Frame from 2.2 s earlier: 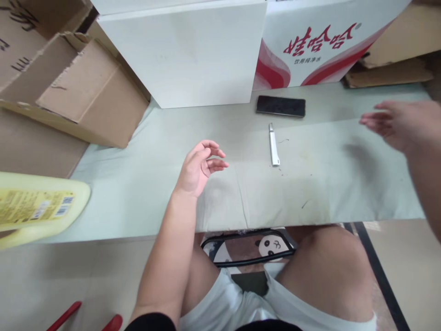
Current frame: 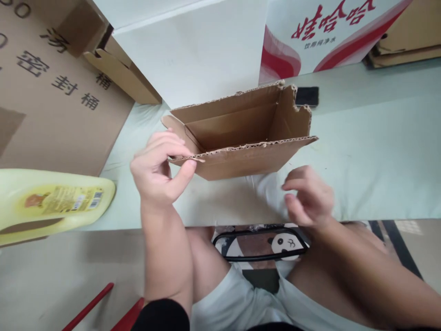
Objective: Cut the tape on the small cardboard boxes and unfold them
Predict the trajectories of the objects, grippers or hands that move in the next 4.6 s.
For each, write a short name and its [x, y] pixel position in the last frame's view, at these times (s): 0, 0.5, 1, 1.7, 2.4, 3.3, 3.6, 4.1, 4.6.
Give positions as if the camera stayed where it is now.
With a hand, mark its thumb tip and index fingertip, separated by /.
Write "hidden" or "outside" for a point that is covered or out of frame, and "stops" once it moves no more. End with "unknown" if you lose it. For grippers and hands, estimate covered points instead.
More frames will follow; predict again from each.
small cardboard box with torn flap: hidden [225, 158] hidden [239, 144] [238, 151] [200, 117] [232, 113] [256, 141] [222, 154]
left hand: [198, 161]/[192, 166] [191, 173]/[182, 171] [152, 156]/[181, 148] [209, 153]/[192, 128] [209, 147]/[214, 146] [176, 140]/[196, 146] [202, 145]/[221, 153] [230, 163]/[218, 184] [222, 157]/[225, 149]
right hand: [285, 190]/[282, 191] [294, 145]/[280, 143] [323, 151]/[267, 157] unknown

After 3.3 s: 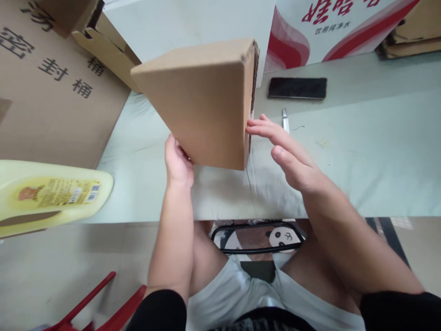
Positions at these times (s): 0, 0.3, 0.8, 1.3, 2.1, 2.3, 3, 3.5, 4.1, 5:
small cardboard box with torn flap: [203, 103] [237, 99] [253, 135] [228, 145] [234, 146] [235, 146] [240, 148] [252, 149] [248, 148] [247, 150]
white utility knife: [285, 121] [285, 121] [285, 121] [285, 121] [285, 128] [286, 128] [315, 110] [307, 129] [294, 160] [290, 165]
left hand: [174, 131]/[196, 138] [203, 136]/[222, 146] [232, 157]/[219, 178] [225, 150]/[228, 141] [224, 151]/[229, 141] [225, 151]/[230, 141] [244, 170]/[245, 141] [265, 177]/[262, 142] [264, 170]/[237, 124] [262, 172]/[239, 126]
right hand: [268, 149]/[242, 133] [276, 167]/[266, 130] [267, 181]/[248, 159] [249, 186]/[239, 183] [276, 148]/[276, 140] [279, 148]/[279, 137] [320, 117]/[303, 104] unknown

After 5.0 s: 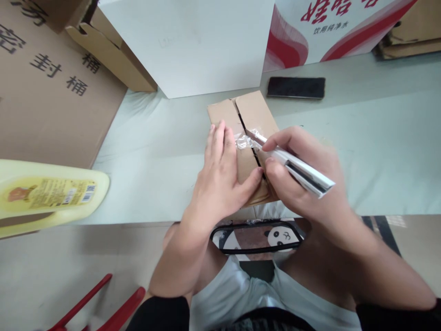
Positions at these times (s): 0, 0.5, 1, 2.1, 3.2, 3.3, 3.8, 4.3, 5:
right hand: [270, 163]/[267, 159] [267, 164]/[264, 158] [273, 167]/[272, 165] [273, 167]/[276, 166] [272, 172]/[275, 174] [272, 172]/[273, 173] [270, 170]/[271, 173] [274, 174]/[274, 178] [301, 181]/[300, 184]

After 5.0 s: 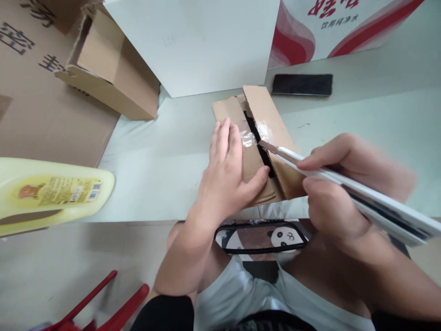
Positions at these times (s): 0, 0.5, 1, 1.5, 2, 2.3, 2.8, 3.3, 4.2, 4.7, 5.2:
small cardboard box with torn flap: [255, 147] [249, 145] [228, 143] [224, 140] [226, 132] [226, 130] [237, 126] [242, 123] [249, 133] [252, 127] [241, 126]
white utility knife: [345, 191] [309, 128] [289, 135] [290, 138] [297, 134] stops
left hand: [270, 170]/[243, 123] [254, 165]/[241, 133] [206, 147]/[200, 133] [203, 143]/[191, 126] [185, 141]/[185, 131] [193, 147]/[195, 147] [200, 159]/[214, 149] [200, 145]/[204, 133] [174, 135]/[179, 120] [207, 165]/[148, 102] [203, 151]/[155, 107]
right hand: [313, 179]/[311, 182] [294, 133]/[301, 120] [281, 146]/[281, 131] [279, 146]/[278, 127] [276, 146]/[274, 131] [275, 146]/[271, 133] [275, 146]/[266, 146] [290, 137]/[289, 148] [301, 137]/[285, 129] [338, 132]/[288, 119] [295, 127]/[286, 128]

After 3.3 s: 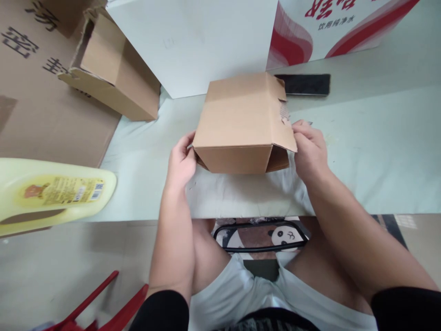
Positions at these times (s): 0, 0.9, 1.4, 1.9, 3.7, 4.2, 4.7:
small cardboard box with torn flap: [241, 123] [248, 132] [251, 127] [241, 126] [259, 172] [258, 178] [250, 156]
left hand: [201, 145]/[204, 133] [175, 136]/[180, 121] [207, 164]/[150, 104] [203, 150]/[157, 109] unknown
right hand: [288, 137]/[287, 147] [298, 137]/[283, 129] [334, 131]/[285, 119] [292, 126]/[284, 128] [295, 153]/[286, 129] [285, 138]/[290, 144] [304, 119]/[297, 130]

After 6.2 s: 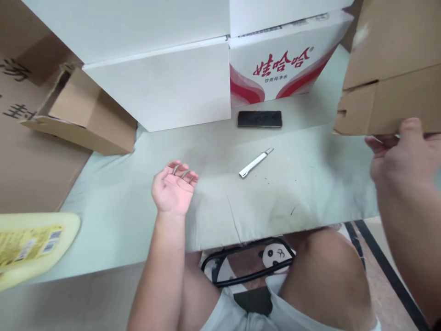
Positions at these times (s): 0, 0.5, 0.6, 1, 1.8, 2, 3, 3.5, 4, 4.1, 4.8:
small cardboard box with torn flap: [393, 69] [379, 60] [368, 50] [339, 71] stops
small cardboard box with notched flaps: [84, 112] [84, 112] [84, 112] [84, 112] [84, 112] [80, 122] [180, 172] [174, 184] [189, 175] [204, 164] [221, 169]
left hand: [167, 166]/[174, 165] [181, 164]/[187, 167] [182, 163]/[188, 166] [180, 164]/[187, 167] [117, 177]/[126, 182] [107, 181]/[111, 186] [115, 177]/[108, 161] [131, 169]/[132, 174] [141, 186]/[98, 160] [138, 185]/[124, 163] [184, 211]/[167, 217]
right hand: [393, 127]/[423, 114] [381, 104]/[408, 72] [382, 74]/[399, 47] [312, 107]/[314, 115] [168, 158]/[173, 162] [93, 149]/[86, 150] [210, 189]/[226, 187] [216, 227]/[215, 236] [241, 187]/[228, 172] [247, 175]/[236, 156] [254, 167]/[254, 157]

